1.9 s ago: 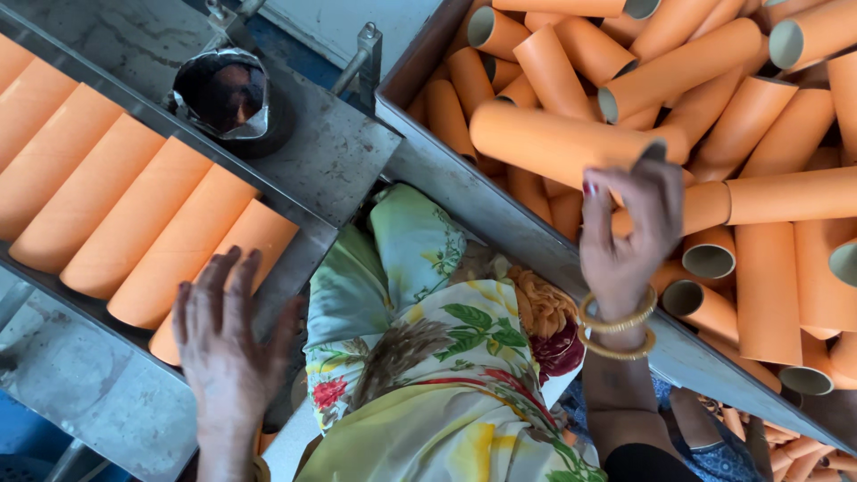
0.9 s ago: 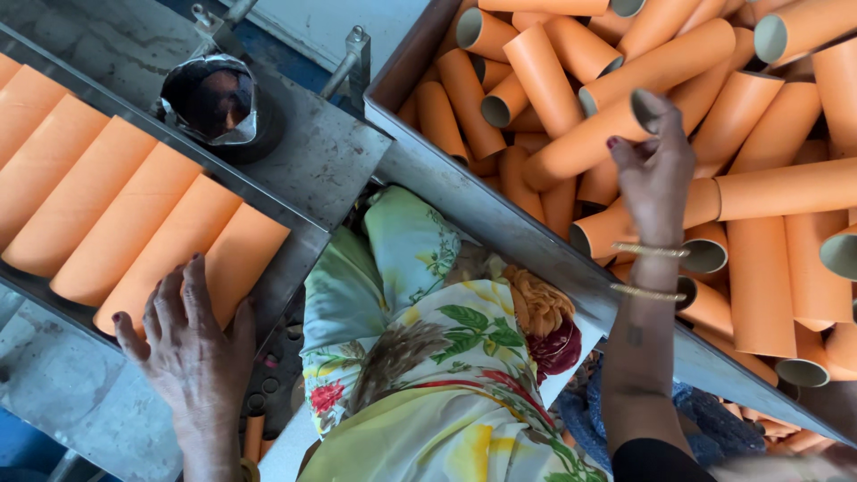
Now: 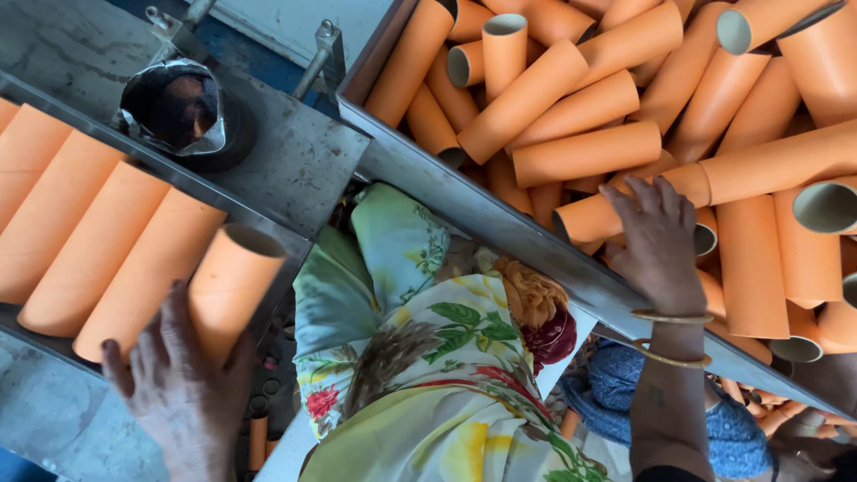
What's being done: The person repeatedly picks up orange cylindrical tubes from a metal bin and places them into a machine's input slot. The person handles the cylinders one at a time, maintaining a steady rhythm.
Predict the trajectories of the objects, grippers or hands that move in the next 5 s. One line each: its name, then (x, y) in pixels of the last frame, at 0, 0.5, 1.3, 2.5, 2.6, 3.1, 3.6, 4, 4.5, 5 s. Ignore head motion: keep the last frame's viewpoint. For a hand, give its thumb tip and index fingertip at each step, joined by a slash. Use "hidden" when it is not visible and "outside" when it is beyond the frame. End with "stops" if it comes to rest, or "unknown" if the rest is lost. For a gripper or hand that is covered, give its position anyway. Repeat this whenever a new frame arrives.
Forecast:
orange cardboard tube: (230, 288) (217, 277) (65, 250) stops
orange cardboard tube: (629, 205) (634, 210) (256, 296) (83, 252) stops
orange cardboard tube: hidden hidden hidden (360, 311) (308, 295) (216, 301) (132, 269) stops
orange cardboard tube: hidden hidden hidden (403, 340) (416, 305) (412, 234) (298, 292) (256, 296) (218, 289) (195, 296)
orange cardboard tube: (505, 54) (505, 54) (505, 54) (505, 54) (505, 54) (505, 54) (505, 54) (500, 57) (502, 98) (506, 122)
left hand: (244, 329)/(172, 286) (259, 316)/(196, 282) (263, 341)/(200, 298) (364, 353)/(314, 285) (313, 343)/(256, 288) (304, 326)/(229, 275) (307, 333)/(252, 281) (277, 340)/(209, 290) (235, 328)/(182, 294) (244, 326)/(188, 295)
right hand: (616, 243)/(606, 185) (585, 233)/(651, 182) (642, 118)/(674, 80) (448, 315)/(430, 303) (472, 274)/(458, 268) (472, 235)/(457, 234) (472, 88)/(482, 40) (494, 26)/(521, 28) (535, 89)/(540, 69) (614, 81)/(601, 79)

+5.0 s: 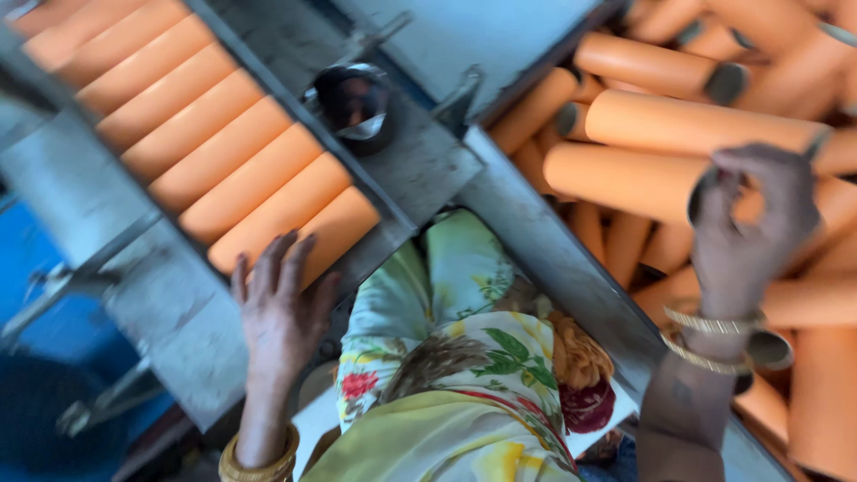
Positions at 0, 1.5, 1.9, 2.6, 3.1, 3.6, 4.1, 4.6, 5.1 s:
orange cardboard tube: (328, 234) (312, 226) (301, 222) (184, 235) stops
orange cardboard tube: (632, 183) (567, 211) (519, 231) (320, 252) (294, 241) (274, 234) (168, 159) stops
orange cardboard tube: hidden hidden hidden (527, 137) (527, 137) (556, 136) (491, 225) (311, 259) (248, 232)
left hand: (336, 279)/(310, 235) (320, 262)/(287, 210) (313, 256)/(277, 204) (358, 281)/(312, 222) (329, 265)/(290, 214) (320, 258)/(277, 208) (358, 276)/(318, 217) (338, 273)/(316, 218) (292, 253)/(253, 212)
right hand: (734, 180)/(726, 174) (643, 222)/(653, 223) (607, 231)/(611, 237) (389, 232)/(377, 235) (564, 121)/(570, 92) (594, 158)/(609, 103) (599, 222)/(623, 195) (539, 196)/(553, 149) (553, 200)/(567, 156)

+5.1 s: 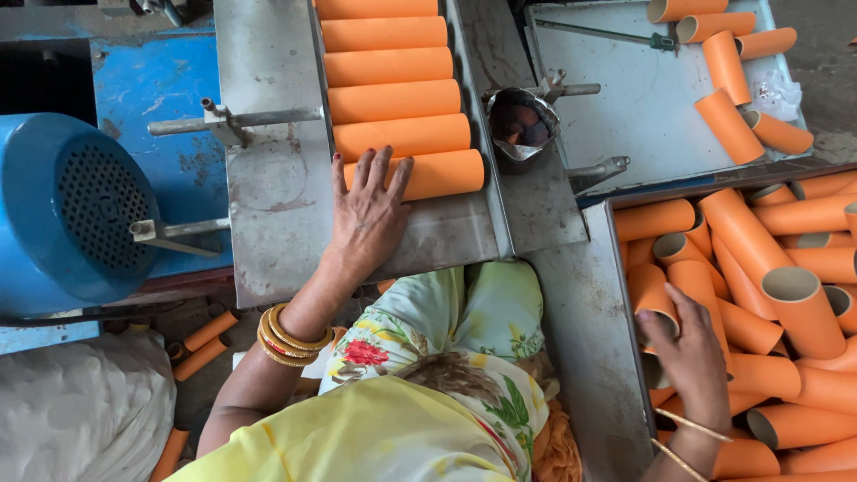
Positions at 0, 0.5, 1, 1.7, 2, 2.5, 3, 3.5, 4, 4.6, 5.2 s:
orange cardboard tube: (415, 175) (410, 111) (410, 111) (410, 111) (410, 111) (410, 111) (410, 111) (410, 111) (410, 111) (410, 111) hidden
orange cardboard tube: (652, 303) (714, 305) (505, 263) (419, 169) (424, 108) stops
orange cardboard tube: hidden hidden hidden (651, 319) (692, 333) (561, 332) (418, 171) (444, 167) (456, 144) stops
orange cardboard tube: hidden hidden hidden hidden hidden hidden hidden (693, 396) (763, 396) (487, 194) (493, 188)
orange cardboard tube: hidden hidden hidden hidden hidden hidden hidden (645, 310) (645, 310) (645, 310) (683, 344)
left hand: (407, 211)/(407, 159) (445, 255)/(452, 193) (460, 258)/(505, 228) (418, 212)/(423, 153) (427, 223)/(431, 167) (507, 306)/(556, 278) (402, 196)/(410, 144) (410, 195)/(414, 145) (494, 299)/(522, 246) (429, 215)/(459, 147) (430, 209)/(445, 155)
right hand: (643, 312)/(673, 284) (753, 348)/(755, 324) (638, 330)/(648, 294) (635, 342)/(652, 310) (739, 353)/(739, 330) (628, 347)/(623, 318) (666, 340)/(696, 317) (725, 383)/(760, 391) (805, 425)/(833, 382) (633, 324)/(678, 297) (672, 360)/(724, 350)

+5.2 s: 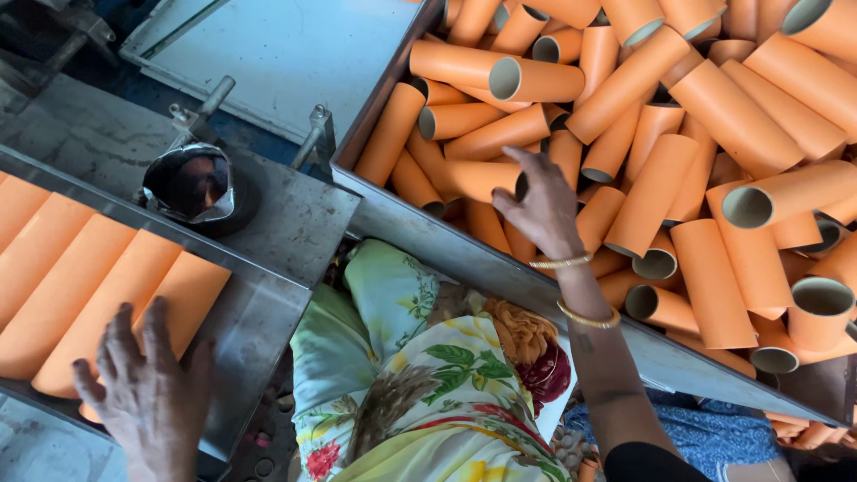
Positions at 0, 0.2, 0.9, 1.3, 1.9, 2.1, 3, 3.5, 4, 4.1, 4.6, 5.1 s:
orange cardboard tube: (167, 321) (196, 288) (196, 288) (196, 288) hidden hidden hidden hidden hidden hidden hidden hidden
orange cardboard tube: (485, 181) (519, 211) (217, 298) (200, 296) (174, 273) (174, 273) (174, 273) (174, 273) (174, 273) (174, 273) hidden hidden
orange cardboard tube: hidden hidden (694, 255) (705, 255) (700, 241) (596, 249) (172, 302) (132, 287) stops
orange cardboard tube: hidden hidden (673, 184) (673, 184) (673, 184) (673, 184) (663, 189) (417, 339) (175, 308) (167, 303) (182, 290) (182, 290)
orange cardboard tube: hidden hidden (588, 230) (588, 230) (588, 230) (588, 230) (588, 230) (588, 230) (588, 230) (579, 237) (438, 320) (186, 311)
left hand: (213, 339)/(156, 302) (321, 339)/(281, 281) (277, 335)/(236, 283) (202, 342)/(156, 296) (222, 350)/(173, 305) (388, 384)/(353, 309) (173, 355)/(122, 326) (379, 382)/(375, 317) (175, 364)/(114, 330) (157, 369)/(104, 337) (380, 384)/(347, 312) (194, 360)/(135, 326)
right hand: (495, 196)/(510, 149) (530, 225)/(558, 182) (665, 267)/(719, 234) (688, 277)/(735, 248) (667, 272)/(732, 225) (566, 300)/(632, 227) (697, 224)/(694, 191) (454, 322)/(428, 313) (592, 202)/(601, 176) (585, 209)/(587, 186) (484, 374)/(482, 370) (668, 185)/(711, 141)

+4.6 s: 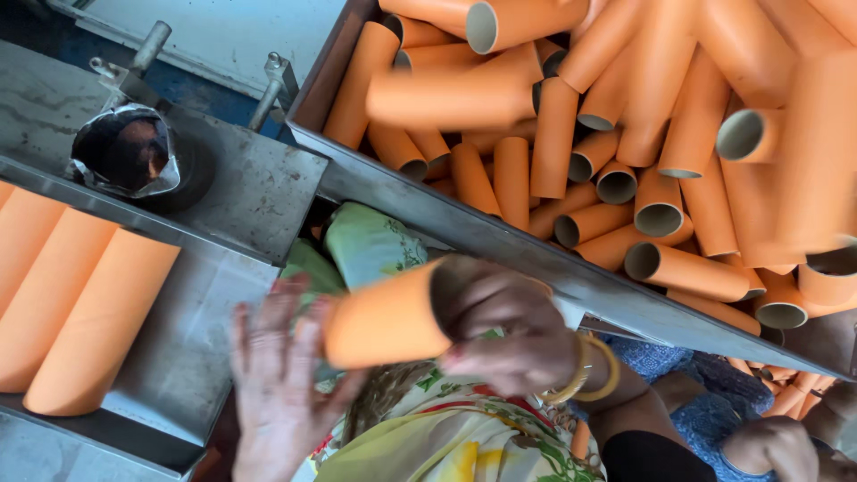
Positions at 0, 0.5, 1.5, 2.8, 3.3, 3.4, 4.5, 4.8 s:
orange cardboard tube: (395, 319) (146, 306) (72, 313) (72, 313) (72, 313) hidden hidden hidden
orange cardboard tube: hidden hidden (311, 321) outside stops
orange cardboard tube: hidden hidden (682, 184) (330, 285) (125, 309) (134, 300) outside outside
orange cardboard tube: hidden hidden hidden hidden hidden hidden (98, 293) outside
orange cardboard tube: hidden hidden hidden hidden hidden hidden (220, 309) (130, 356)
left hand: (362, 368)/(317, 299) (171, 351)/(100, 323) (318, 350)/(306, 287) (299, 352)/(273, 286) (144, 376)/(78, 352) (150, 372)/(86, 347) (95, 402)/outside (168, 374)/(51, 363)
right hand: (458, 364)/(454, 363) (668, 139)/(718, 87) (485, 265)/(489, 193) (566, 235)/(567, 197) (576, 211)/(606, 168) (561, 189)/(586, 143) (277, 216)/(266, 174) (136, 266)/(98, 230)

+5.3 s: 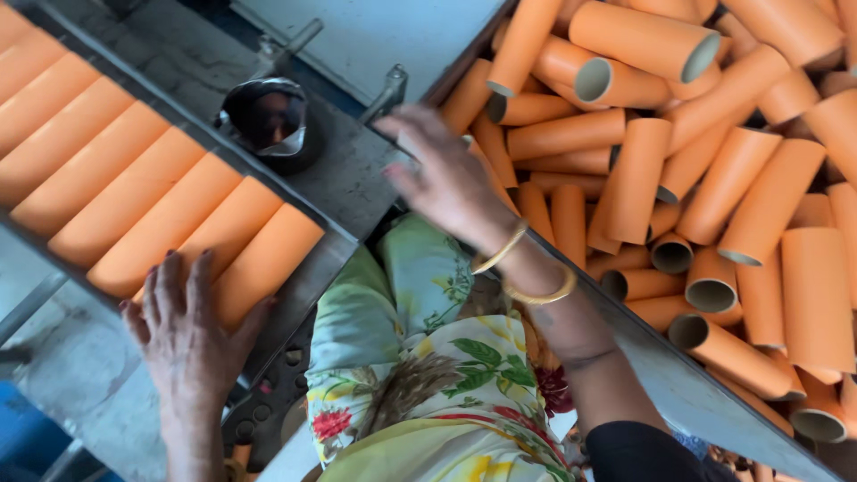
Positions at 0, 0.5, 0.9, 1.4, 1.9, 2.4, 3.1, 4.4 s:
orange cardboard tube: (262, 268) (264, 264) (216, 245) stops
orange cardboard tube: (639, 179) (635, 176) (465, 285) (262, 267) (263, 255) (184, 250) stops
orange cardboard tube: hidden hidden hidden (588, 24) (588, 24) (402, 142) (262, 258) (175, 250)
orange cardboard tube: hidden hidden hidden hidden hidden (634, 14) (634, 14) (256, 254)
orange cardboard tube: hidden hidden (629, 94) (629, 94) (629, 94) (629, 94) (629, 94) (293, 317)
left hand: (269, 304)/(202, 254) (266, 304)/(205, 254) (383, 341)/(332, 268) (276, 304)/(214, 247) (275, 295)/(222, 238) (314, 298)/(242, 252) (267, 304)/(220, 249) (249, 345)/(175, 305)
right hand: (403, 178)/(399, 139) (606, 172)/(677, 109) (433, 320)/(464, 233) (546, 146)/(573, 96) (621, 65)/(651, 33) (481, 210)/(467, 192) (564, 110)/(576, 31) (362, 232)/(358, 220)

